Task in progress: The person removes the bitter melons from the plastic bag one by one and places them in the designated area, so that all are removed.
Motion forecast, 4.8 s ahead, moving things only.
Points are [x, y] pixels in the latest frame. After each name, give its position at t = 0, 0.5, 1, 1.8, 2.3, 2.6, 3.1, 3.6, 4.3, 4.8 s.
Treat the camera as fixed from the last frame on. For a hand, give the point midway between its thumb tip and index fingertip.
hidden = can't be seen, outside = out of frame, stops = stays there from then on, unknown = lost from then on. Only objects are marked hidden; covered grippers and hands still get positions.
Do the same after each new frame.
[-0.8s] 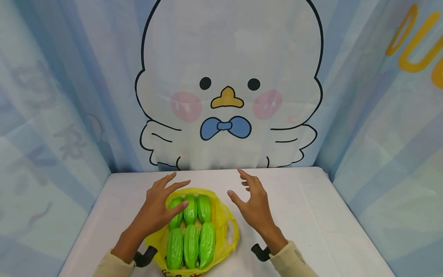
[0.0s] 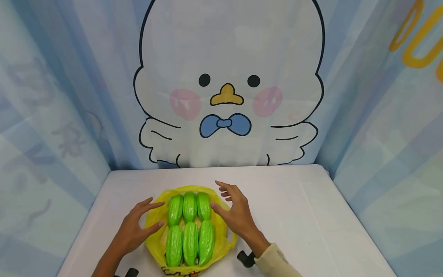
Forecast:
green bitter melon: [204, 206] [204, 206] [203, 206] [202, 207] [203, 205] [203, 204] [204, 205] [207, 205] [222, 194] [234, 193]
left hand: [167, 211] [164, 213] [165, 213] [165, 217] [165, 217] [165, 217] [165, 218] [165, 218] stops
right hand: [215, 192] [204, 200] [203, 201] [201, 202] [202, 199] [203, 198] [205, 199] [210, 200] [226, 190] [238, 189]

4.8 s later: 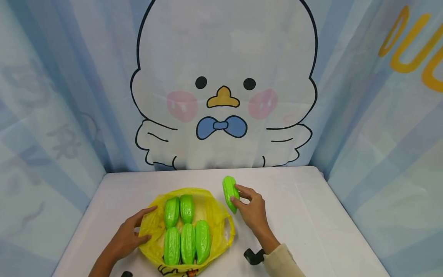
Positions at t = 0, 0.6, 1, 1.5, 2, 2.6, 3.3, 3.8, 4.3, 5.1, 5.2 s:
green bitter melon: [230, 194] [236, 201] [238, 204] stops
right hand: [234, 190] [239, 197] [240, 200] [240, 200] [237, 191] [215, 193] [193, 201] [188, 204] stops

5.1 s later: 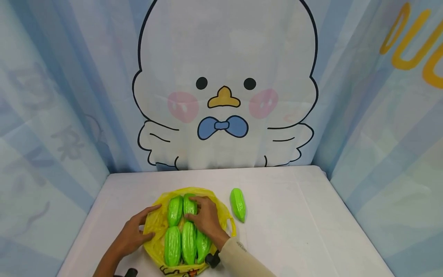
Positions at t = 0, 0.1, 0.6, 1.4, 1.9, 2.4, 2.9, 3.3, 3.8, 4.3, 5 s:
green bitter melon: [190, 208] [190, 208] [191, 208] [192, 207] [194, 209] [197, 208] [208, 201] [222, 197] [238, 195] [249, 196] [255, 202]
right hand: [189, 205] [190, 204] [191, 203] [193, 202] [194, 205] [198, 205] [211, 199] [224, 195] [241, 192] [251, 193] [257, 198]

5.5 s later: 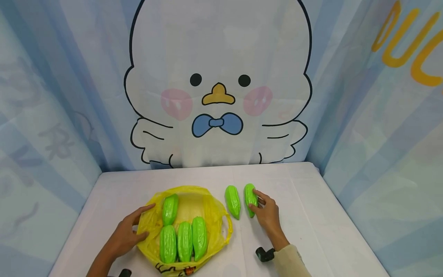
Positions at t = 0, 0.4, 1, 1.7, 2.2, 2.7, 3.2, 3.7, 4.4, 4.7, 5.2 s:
right hand: [252, 196] [252, 193] [231, 188] [201, 193] [184, 200] [176, 202] [173, 204] [171, 205] [172, 205] [173, 203] [175, 202]

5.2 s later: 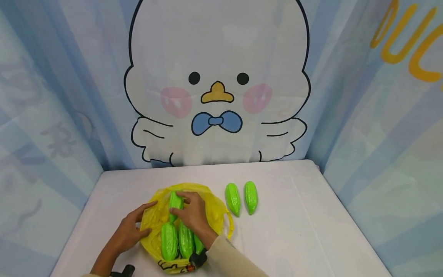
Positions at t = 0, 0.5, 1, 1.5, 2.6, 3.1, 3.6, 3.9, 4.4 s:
green bitter melon: [176, 207] [178, 206] [185, 200] [199, 195] [228, 189] [243, 187] [254, 187] [259, 188] [265, 192]
right hand: [175, 200] [177, 201] [185, 196] [199, 191] [229, 185] [243, 183] [255, 184] [260, 185] [266, 189]

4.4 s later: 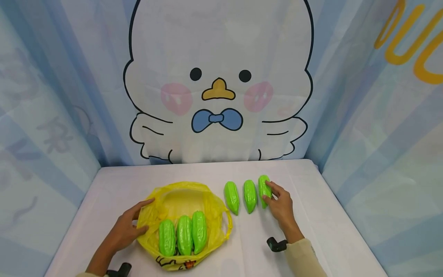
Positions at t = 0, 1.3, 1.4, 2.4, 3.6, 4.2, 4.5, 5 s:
right hand: [265, 188] [269, 189] [270, 188] [249, 197] [210, 218] [201, 225] stops

